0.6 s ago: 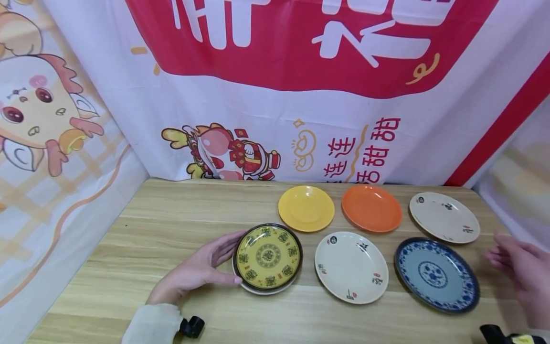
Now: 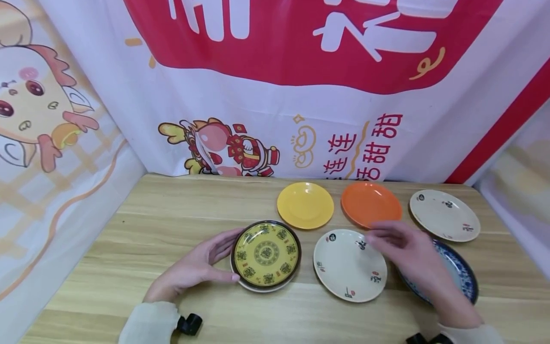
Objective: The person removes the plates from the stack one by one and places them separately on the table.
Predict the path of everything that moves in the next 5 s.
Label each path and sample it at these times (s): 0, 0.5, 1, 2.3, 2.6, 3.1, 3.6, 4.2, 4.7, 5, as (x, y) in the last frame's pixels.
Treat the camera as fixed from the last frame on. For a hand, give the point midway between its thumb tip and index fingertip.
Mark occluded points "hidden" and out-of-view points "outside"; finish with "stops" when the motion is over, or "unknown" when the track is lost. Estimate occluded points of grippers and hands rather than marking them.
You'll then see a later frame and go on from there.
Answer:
yellow-green patterned plate with dark rim: (266, 253) (266, 253) (266, 253) (263, 253) (261, 254) (252, 247) (242, 235) (239, 216) (236, 208) (234, 207)
right hand: (364, 227) (300, 240) (288, 249) (283, 251) stops

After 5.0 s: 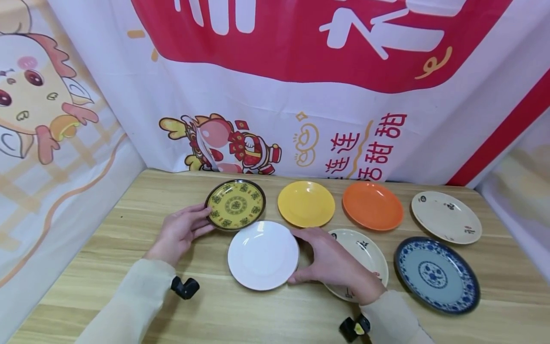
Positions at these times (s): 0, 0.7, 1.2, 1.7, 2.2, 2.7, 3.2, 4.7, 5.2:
left hand: (206, 206) (211, 201) (213, 200) (213, 200) (215, 203) (213, 203) (202, 201) (232, 242) (230, 242)

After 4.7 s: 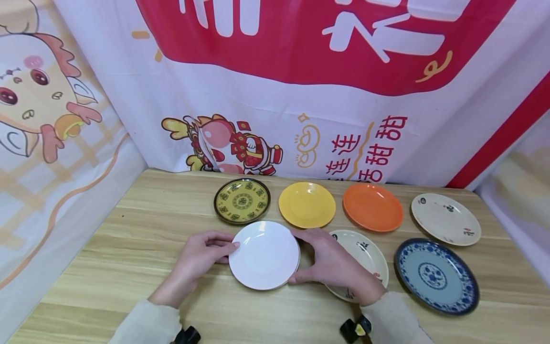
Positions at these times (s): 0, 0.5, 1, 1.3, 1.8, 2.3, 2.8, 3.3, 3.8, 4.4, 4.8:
plain white plate: (264, 255) (263, 255) (257, 252) (252, 251) (245, 247) (231, 244) (210, 247) (188, 251) (186, 253) stops
left hand: (233, 241) (231, 242) (226, 238) (221, 236) (213, 234) (198, 236) (180, 239) (159, 244) (159, 242) (154, 242) (154, 243)

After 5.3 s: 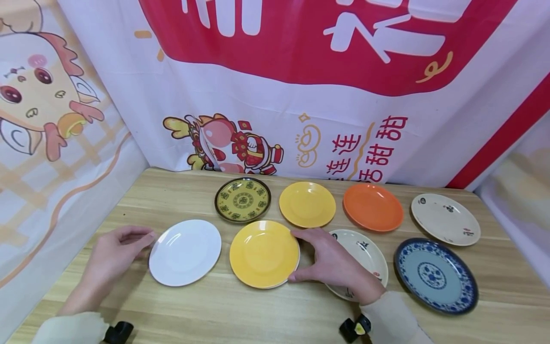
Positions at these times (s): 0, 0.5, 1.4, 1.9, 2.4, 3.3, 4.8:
left hand: (152, 232) (172, 228) (222, 240) (227, 240) (228, 243) stops

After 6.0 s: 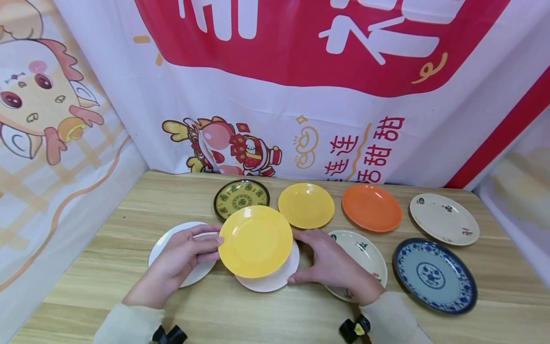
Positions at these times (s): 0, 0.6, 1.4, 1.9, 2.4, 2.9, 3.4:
plain yellow plate: (255, 242) (217, 216) (189, 204) (178, 198) stops
left hand: (219, 234) (179, 217) (155, 210) (146, 207) stops

